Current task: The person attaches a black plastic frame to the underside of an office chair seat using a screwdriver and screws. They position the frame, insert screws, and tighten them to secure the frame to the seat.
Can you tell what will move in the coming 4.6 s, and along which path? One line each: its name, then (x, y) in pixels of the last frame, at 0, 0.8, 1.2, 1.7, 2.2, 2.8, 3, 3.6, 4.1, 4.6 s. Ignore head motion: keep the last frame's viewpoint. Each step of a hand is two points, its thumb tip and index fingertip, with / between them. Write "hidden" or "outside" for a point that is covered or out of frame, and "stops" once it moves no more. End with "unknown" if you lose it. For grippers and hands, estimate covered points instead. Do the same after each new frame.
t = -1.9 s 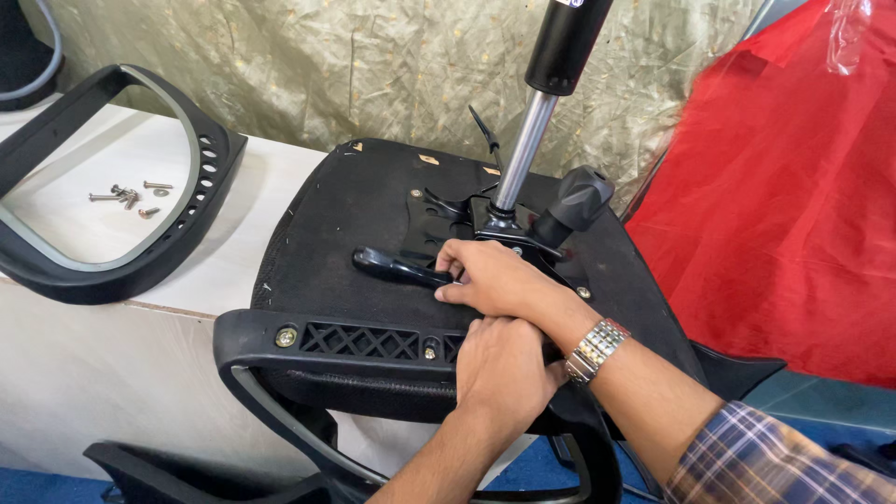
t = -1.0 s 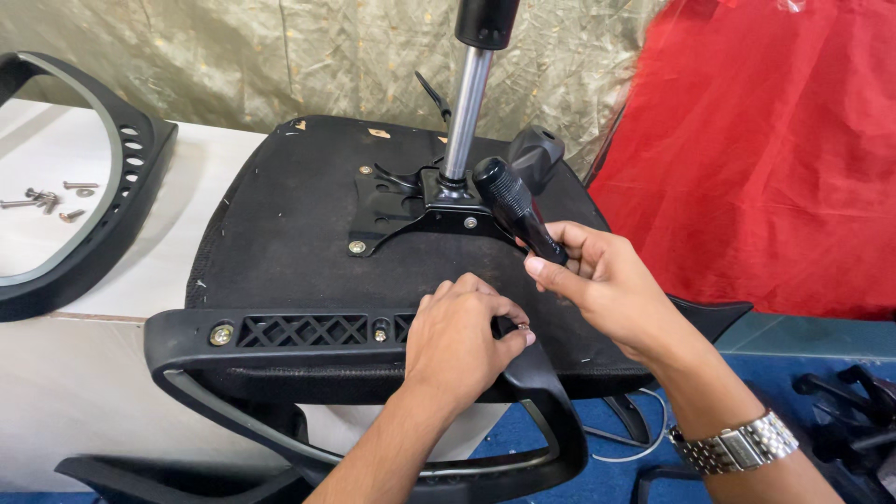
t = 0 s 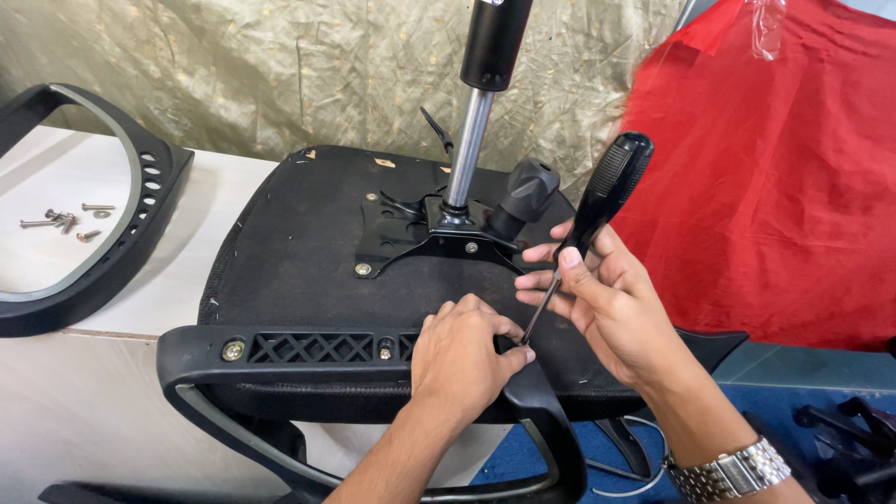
black-handled screwdriver: (580, 234) (571, 241) (574, 244) (557, 245) (572, 242) stops
right hand: (568, 250)/(554, 234) (548, 269)/(554, 243) (562, 259)/(548, 244) (541, 271)/(537, 249) (557, 267)/(540, 242) (555, 269)/(543, 252) (546, 264)/(558, 250) (565, 263)/(552, 231) (561, 269)/(551, 236) (551, 269)/(544, 246)

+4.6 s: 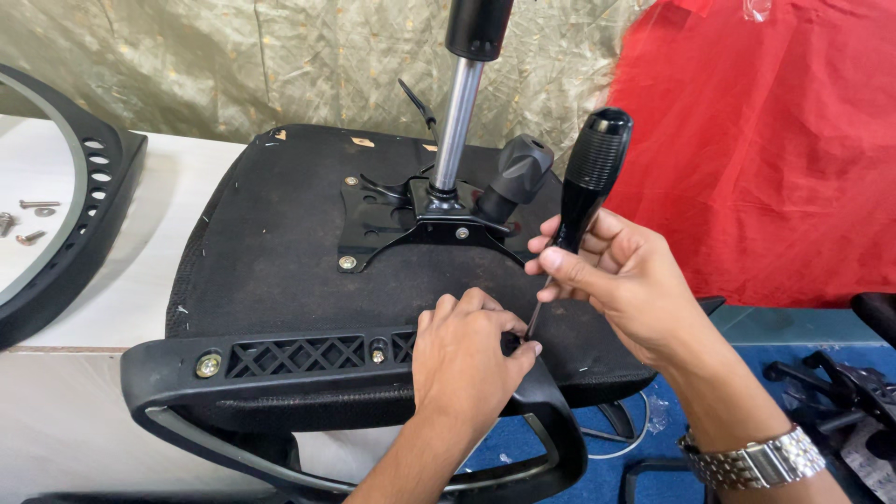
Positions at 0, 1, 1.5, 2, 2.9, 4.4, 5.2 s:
right hand: (550, 255)/(541, 230) (558, 253)/(541, 223) (552, 247)/(558, 230) (569, 247)/(555, 224) (554, 256)/(553, 231) (556, 259)/(550, 242) (561, 271)/(544, 235)

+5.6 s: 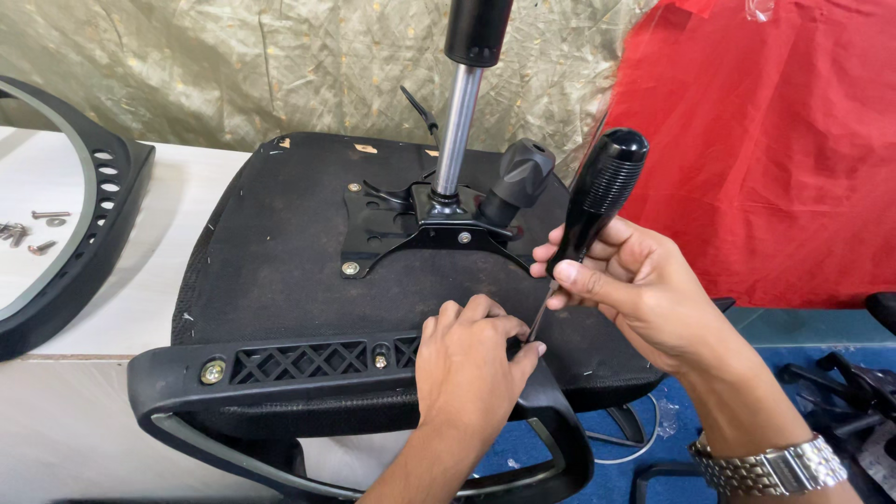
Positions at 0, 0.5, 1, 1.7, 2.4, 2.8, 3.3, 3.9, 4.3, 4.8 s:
left hand: (541, 352)/(526, 343) (535, 352)/(525, 342) (541, 351)/(526, 343) (538, 358)/(518, 348) (533, 360)/(523, 336) (519, 358)/(524, 333) (518, 351)/(523, 333) stops

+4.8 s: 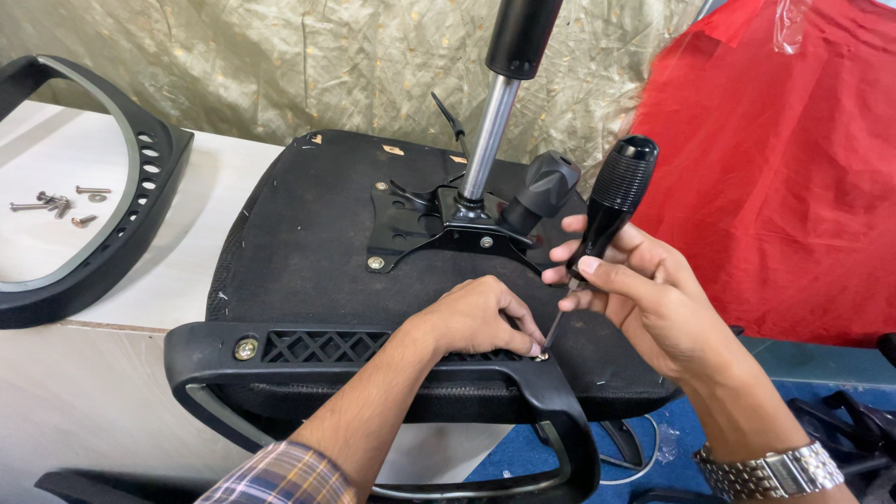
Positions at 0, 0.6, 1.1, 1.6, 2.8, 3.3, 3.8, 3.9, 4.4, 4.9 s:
black-handled screwdriver: (594, 242) (605, 250) (605, 247) (596, 250) (600, 249) (602, 249) (613, 252) (613, 251) (609, 253) (611, 258)
left hand: (532, 354)/(539, 344) (533, 354)/(540, 345) (520, 322)/(528, 316) (517, 321)/(520, 323) (517, 321)/(519, 322) (516, 319)/(519, 321) (520, 322)/(520, 322) (518, 322)/(521, 323) (516, 322)/(518, 323) (529, 347)/(535, 336)
right hand: (589, 265)/(573, 231) (576, 266)/(578, 251) (586, 265)/(576, 243) (581, 265)/(570, 240) (589, 268)/(578, 247) (587, 267)/(578, 244) (590, 269)/(581, 249) (592, 262)/(584, 243) (601, 272)/(582, 252) (575, 271)/(582, 252)

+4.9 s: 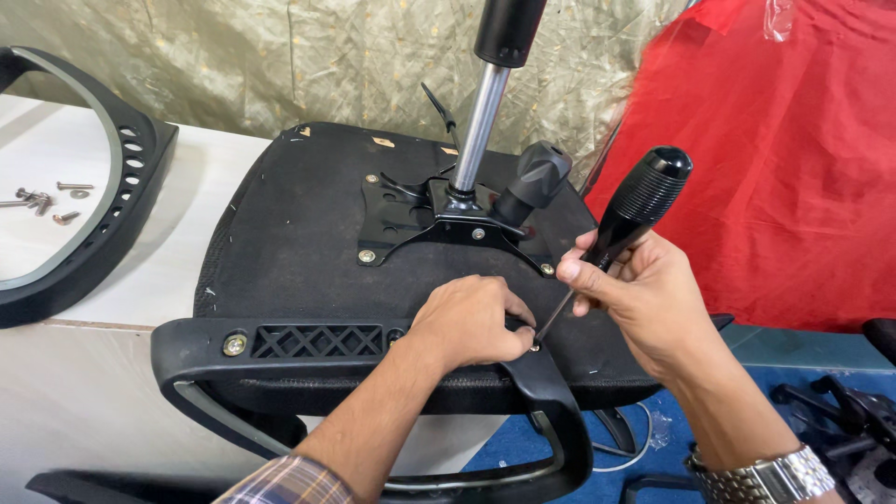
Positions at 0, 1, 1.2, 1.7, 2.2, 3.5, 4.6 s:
right hand: (568, 262)/(574, 242) (584, 257)/(568, 238) (571, 247)/(569, 232) (587, 248)/(580, 235) (583, 257)/(568, 228) (576, 252)/(567, 228) (579, 263)/(569, 230)

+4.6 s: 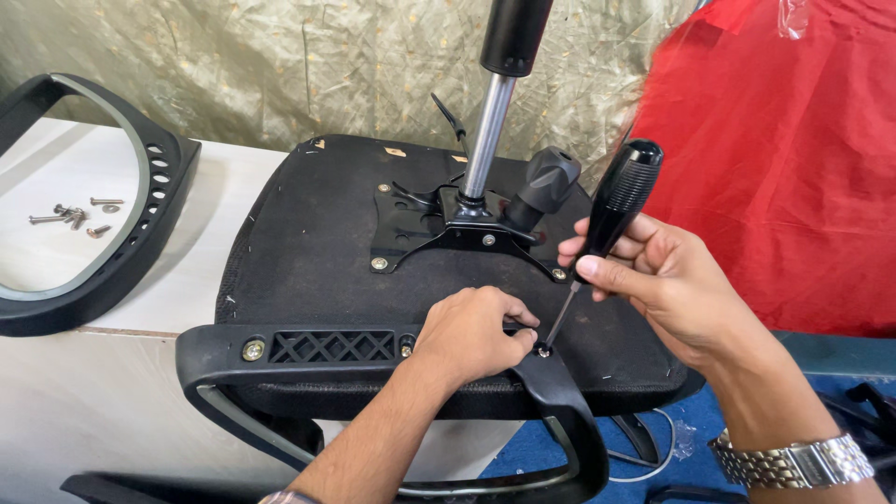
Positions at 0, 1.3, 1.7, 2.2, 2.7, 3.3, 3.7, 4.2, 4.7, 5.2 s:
right hand: (587, 267)/(577, 235) (589, 267)/(588, 239) (583, 270)/(582, 243) (597, 271)/(582, 222) (581, 274)/(581, 247) (585, 262)/(578, 224) (586, 277)/(583, 237) (592, 275)/(572, 235) (590, 278)/(582, 243) (582, 278)/(588, 251)

